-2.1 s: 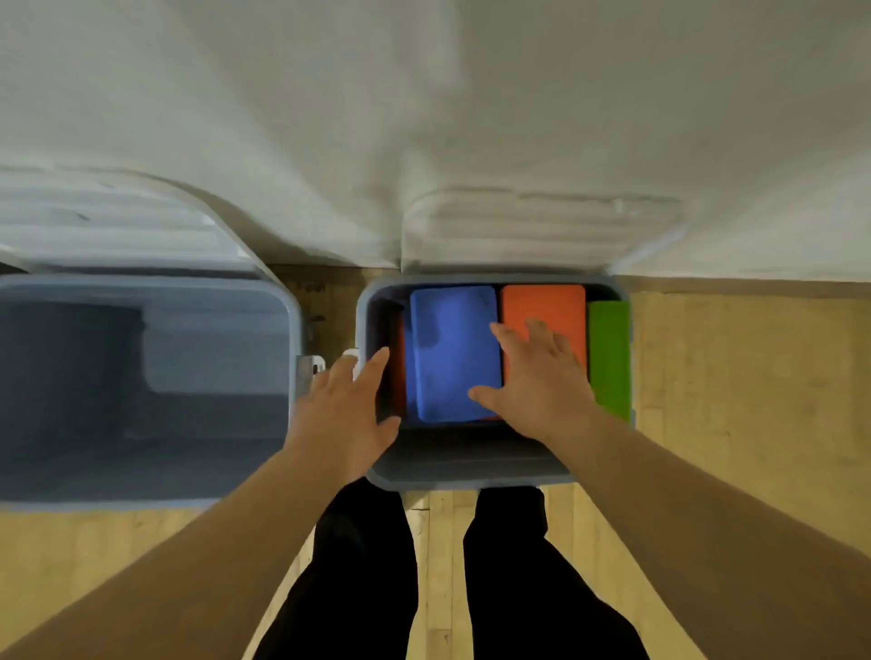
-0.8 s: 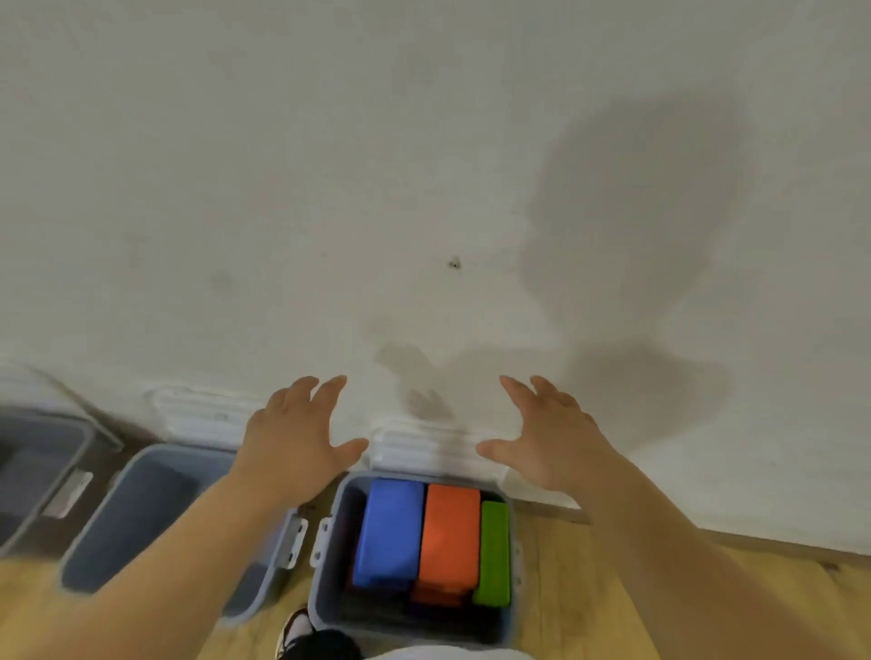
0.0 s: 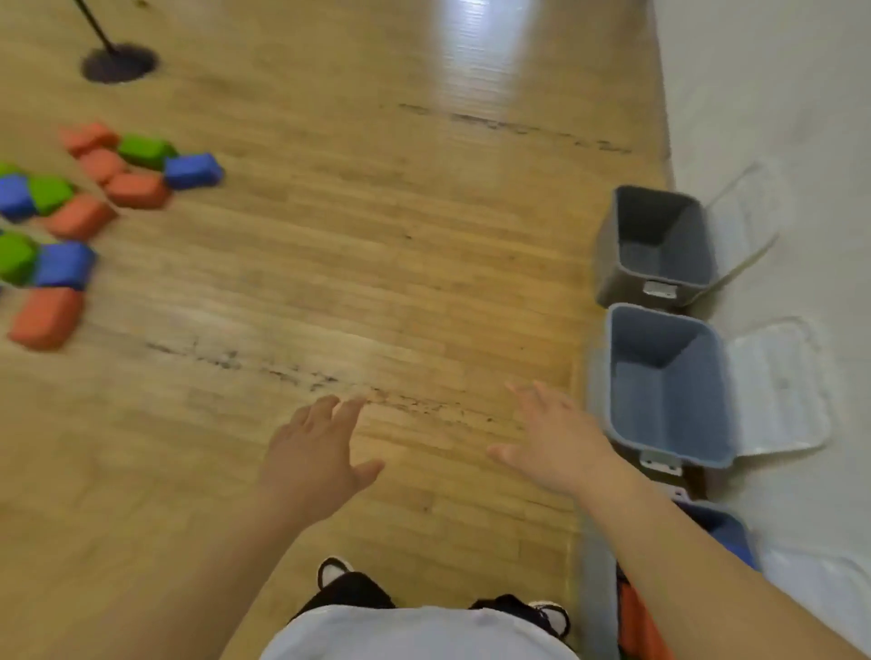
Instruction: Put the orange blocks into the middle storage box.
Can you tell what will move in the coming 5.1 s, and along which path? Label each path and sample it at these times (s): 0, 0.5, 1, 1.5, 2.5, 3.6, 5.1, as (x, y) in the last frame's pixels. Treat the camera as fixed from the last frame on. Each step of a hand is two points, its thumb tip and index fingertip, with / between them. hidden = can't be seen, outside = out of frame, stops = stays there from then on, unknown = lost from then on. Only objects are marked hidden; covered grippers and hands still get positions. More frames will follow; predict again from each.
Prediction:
left hand: (387, 451)/(361, 382) outside outside outside outside outside outside
right hand: (483, 445)/(508, 378) (32, 474)/(42, 399) outside outside outside outside outside

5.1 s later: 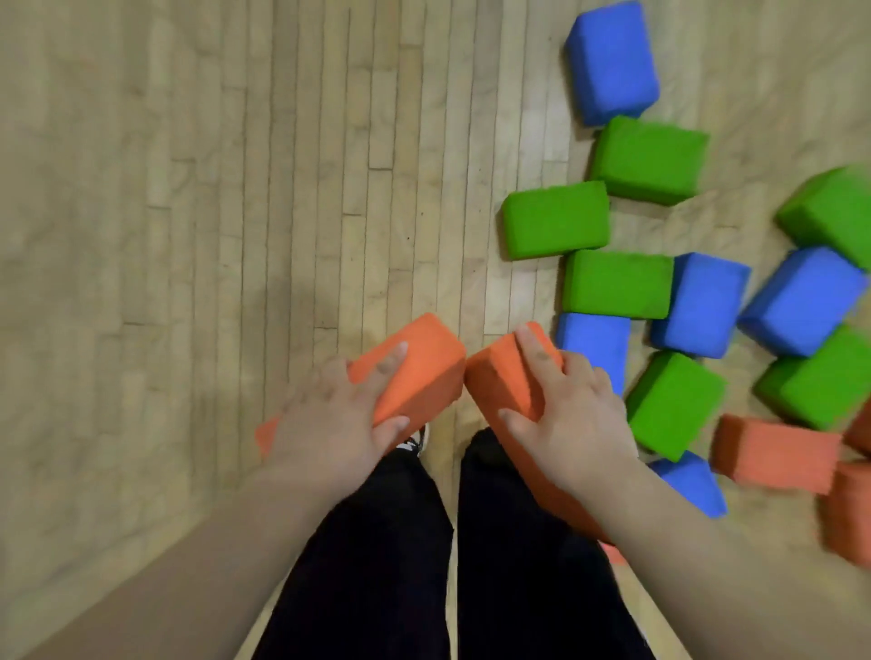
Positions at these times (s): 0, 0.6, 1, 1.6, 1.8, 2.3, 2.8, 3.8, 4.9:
orange foam block: (374, 391) outside outside hidden hidden outside outside outside outside
orange foam block: (533, 422) outside outside outside outside outside outside outside outside
left hand: (409, 411)/(397, 336) outside unknown
right hand: (502, 409)/(530, 324) outside unknown

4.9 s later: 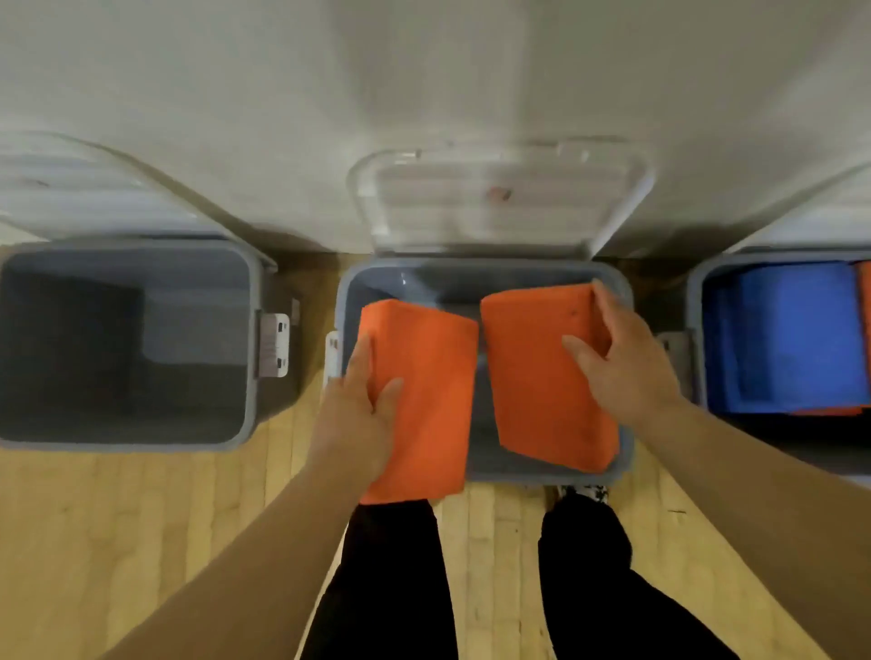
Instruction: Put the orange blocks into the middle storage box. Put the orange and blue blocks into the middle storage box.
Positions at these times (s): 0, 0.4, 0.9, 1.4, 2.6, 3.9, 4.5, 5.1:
orange foam block: (415, 399) (415, 354) stops
orange foam block: (550, 374) (520, 363) (534, 368) stops
left hand: (395, 376)/(359, 329) (414, 388)/(386, 350) (302, 428)/(268, 320) unknown
right hand: (566, 332)/(602, 277) (496, 368)/(527, 340) (411, 416)/(463, 314) unknown

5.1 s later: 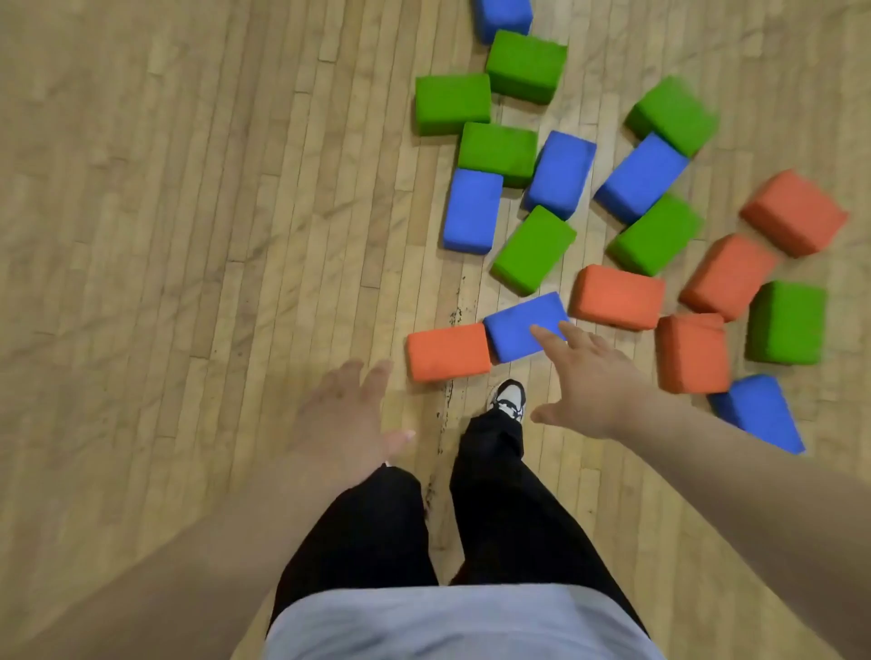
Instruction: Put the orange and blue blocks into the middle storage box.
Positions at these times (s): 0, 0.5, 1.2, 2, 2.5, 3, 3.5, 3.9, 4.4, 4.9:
orange foam block: (448, 352) (448, 352) (448, 368) (516, 331) (496, 579) outside outside outside outside outside
blue foam block: (527, 327) (527, 327) (532, 352) (637, 438) outside outside outside outside outside outside
left hand: (412, 424)/(382, 351) (457, 349)/(446, 311) (448, 372)/(450, 338) (533, 339)/(542, 277) (488, 635)/(599, 574) outside unknown
right hand: (523, 417)/(534, 321) (504, 347)/(494, 294) (502, 353)/(494, 318) (603, 385)/(638, 322) outside outside unknown

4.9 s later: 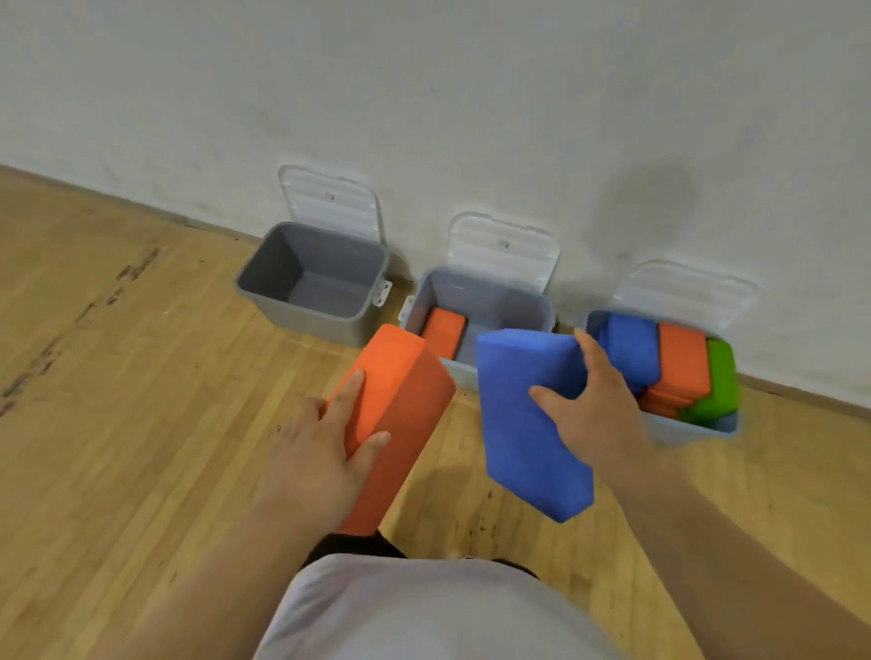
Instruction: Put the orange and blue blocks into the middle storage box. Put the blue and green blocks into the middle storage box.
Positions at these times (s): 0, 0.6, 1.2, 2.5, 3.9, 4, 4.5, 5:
orange foam block: (385, 425) (415, 257) (436, 311) (444, 312) (444, 312) hidden hidden hidden
blue foam block: (535, 419) (485, 270) (476, 339) (470, 206) hidden hidden hidden hidden
left hand: (381, 425)/(348, 364) (413, 246)/(405, 222) (430, 301)/(424, 286) (445, 200)/(448, 177) (402, 644)/outside outside outside unknown
right hand: (534, 388)/(582, 328) (491, 257)/(527, 243) (471, 326)/(492, 320) (477, 211)/(508, 203) (402, 511)/(341, 489) (381, 656)/(299, 643) outside unknown

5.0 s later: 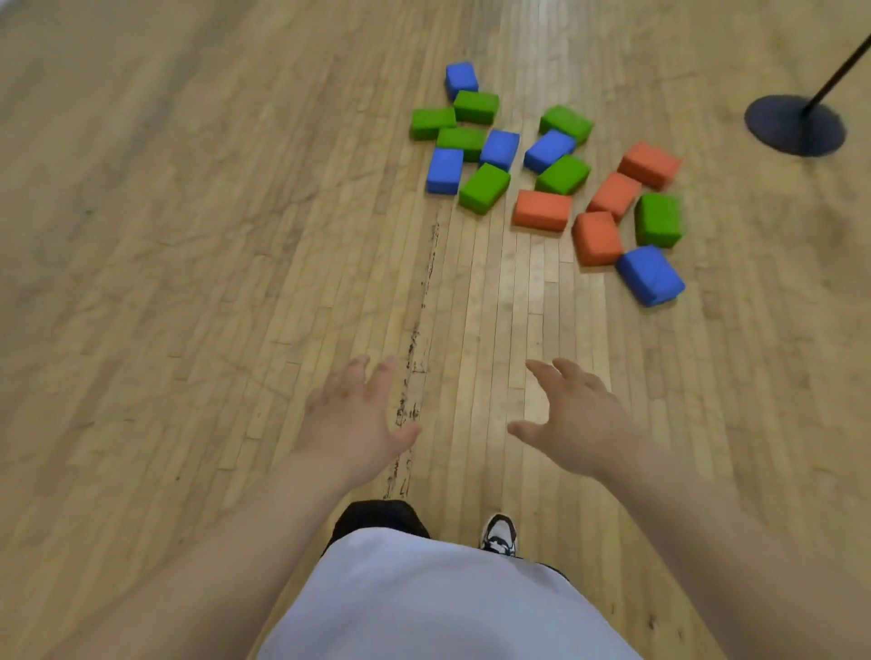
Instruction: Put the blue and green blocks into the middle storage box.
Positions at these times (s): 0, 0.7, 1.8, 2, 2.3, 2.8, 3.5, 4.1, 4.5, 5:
blue foam block: (445, 170) (445, 170) (445, 170) (445, 170) (445, 170) (445, 170) (446, 168) (449, 153) (481, 74) (465, 23)
green foam block: (483, 188) (483, 188) (483, 188) (483, 188) (483, 188) (483, 188) (473, 196) (480, 174) (502, 99) (447, 50)
left hand: (420, 418)/(390, 350) (394, 210)/(371, 174) (450, 24)/(433, 8) (448, 21)/(436, 9) (447, 48)/(445, 38) (454, 167)/(460, 151) (453, 163)/(457, 151) (458, 148)/(468, 139) (480, 67)/(496, 55) (460, 4)/(490, 19)
right hand: (508, 419)/(532, 352) (464, 196)/(481, 164) (510, 18)/(516, 4) (500, 19)/(511, 10) (484, 55)/(497, 52) (473, 180)/(481, 169) (473, 180)/(479, 170) (480, 155)/(491, 147) (499, 76)/(526, 69) (456, 11)/(487, 26)

